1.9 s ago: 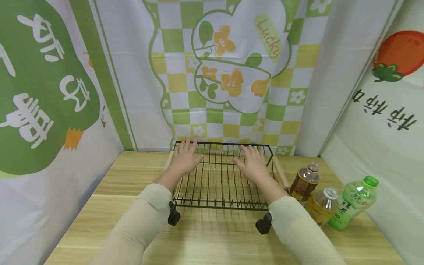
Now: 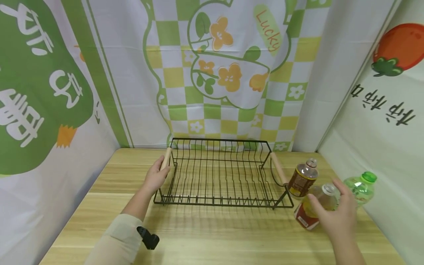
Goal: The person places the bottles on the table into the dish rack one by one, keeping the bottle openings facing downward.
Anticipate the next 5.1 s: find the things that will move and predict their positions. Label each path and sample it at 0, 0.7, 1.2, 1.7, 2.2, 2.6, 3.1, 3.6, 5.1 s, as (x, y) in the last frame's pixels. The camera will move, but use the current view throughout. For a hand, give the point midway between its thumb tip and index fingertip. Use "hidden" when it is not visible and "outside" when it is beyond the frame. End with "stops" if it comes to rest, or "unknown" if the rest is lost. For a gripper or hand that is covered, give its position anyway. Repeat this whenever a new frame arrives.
red and yellow label iced tea bottle: (314, 207) (316, 206) (316, 205) (314, 200) (314, 182) (308, 167) (290, 154) (268, 153) (227, 163)
left hand: (170, 160) (169, 159) (170, 160) (169, 160) (169, 160) (170, 160) (169, 160) (170, 160) (216, 150)
right hand: (323, 186) (325, 197) (325, 198) (322, 191) (323, 174) (315, 158) (295, 145) (271, 144) (228, 161)

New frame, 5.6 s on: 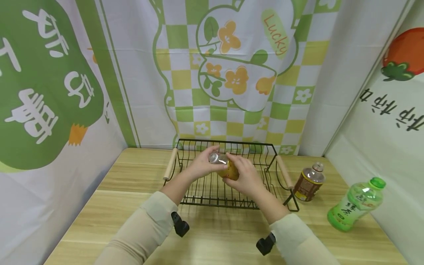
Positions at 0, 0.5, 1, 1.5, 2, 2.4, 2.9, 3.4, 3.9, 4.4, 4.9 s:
red and yellow label iced tea bottle: (229, 168) (227, 170) (226, 164) (224, 155) (227, 151) (229, 150) (228, 150) (222, 149) (217, 147) (209, 149) (205, 151)
left hand: (227, 155) (227, 162) (221, 156) (215, 151) (218, 152) (221, 156) (223, 161) (214, 157) (178, 151) (175, 155) (176, 156)
right hand: (228, 166) (227, 168) (234, 162) (237, 163) (238, 160) (239, 155) (235, 153) (230, 150) (224, 148) (214, 149) (211, 151)

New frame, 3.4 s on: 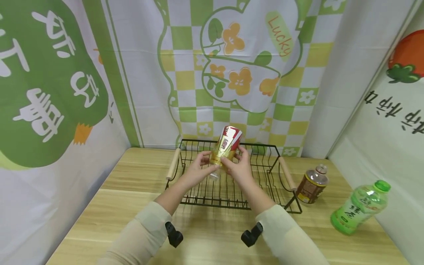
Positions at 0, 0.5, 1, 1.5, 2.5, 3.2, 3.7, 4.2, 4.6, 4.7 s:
red and yellow label iced tea bottle: (225, 149) (220, 148) (212, 149) (208, 152) stops
left hand: (217, 157) (181, 151) (178, 155) stops
right hand: (233, 151) (227, 148) (217, 149) (213, 152) (212, 152) (213, 150) (227, 151) (258, 151) (283, 155) (292, 158)

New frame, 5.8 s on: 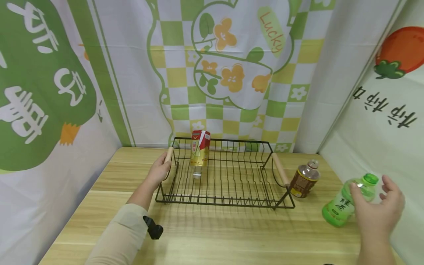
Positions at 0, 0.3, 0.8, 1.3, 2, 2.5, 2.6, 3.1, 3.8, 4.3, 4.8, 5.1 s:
green tea bottle: (348, 201) (348, 201) (349, 200) (349, 197) (336, 179) (320, 168) (316, 165) (294, 157) (261, 154) (246, 161) (237, 170) (237, 171)
left hand: (172, 155) (172, 155) (172, 156) (171, 156) (171, 156) (172, 156) (171, 156) (171, 156) (177, 148) (205, 150) (223, 153) (225, 158)
right hand: (369, 179) (367, 184) (362, 188) (359, 185) (342, 165) (324, 155) (319, 153) (295, 145) (258, 147) (240, 156) (228, 166) (227, 169)

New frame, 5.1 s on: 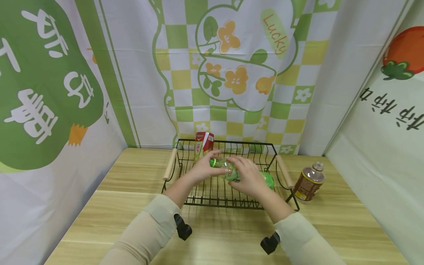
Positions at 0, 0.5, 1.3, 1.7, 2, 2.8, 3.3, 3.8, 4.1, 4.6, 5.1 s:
green tea bottle: (240, 173) (240, 174) (230, 158) (230, 155) (234, 154) (239, 151) (238, 149) (237, 147) (236, 145) (232, 145) (230, 148)
left hand: (229, 159) (228, 164) (215, 155) (215, 153) (218, 153) (227, 161) (220, 158) (186, 150) (177, 154) stops
right hand: (230, 170) (229, 171) (239, 162) (238, 166) (238, 165) (241, 157) (240, 155) (241, 152) (241, 150) (237, 148) (236, 152)

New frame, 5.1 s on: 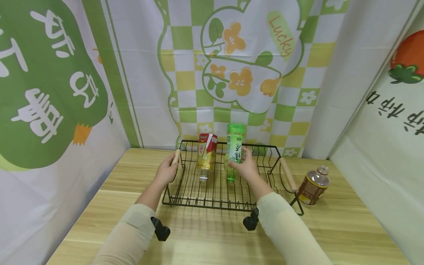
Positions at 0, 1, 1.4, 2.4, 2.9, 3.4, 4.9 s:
right hand: (239, 154) (238, 154) (237, 155) (240, 152) (256, 148) (288, 151) (322, 177)

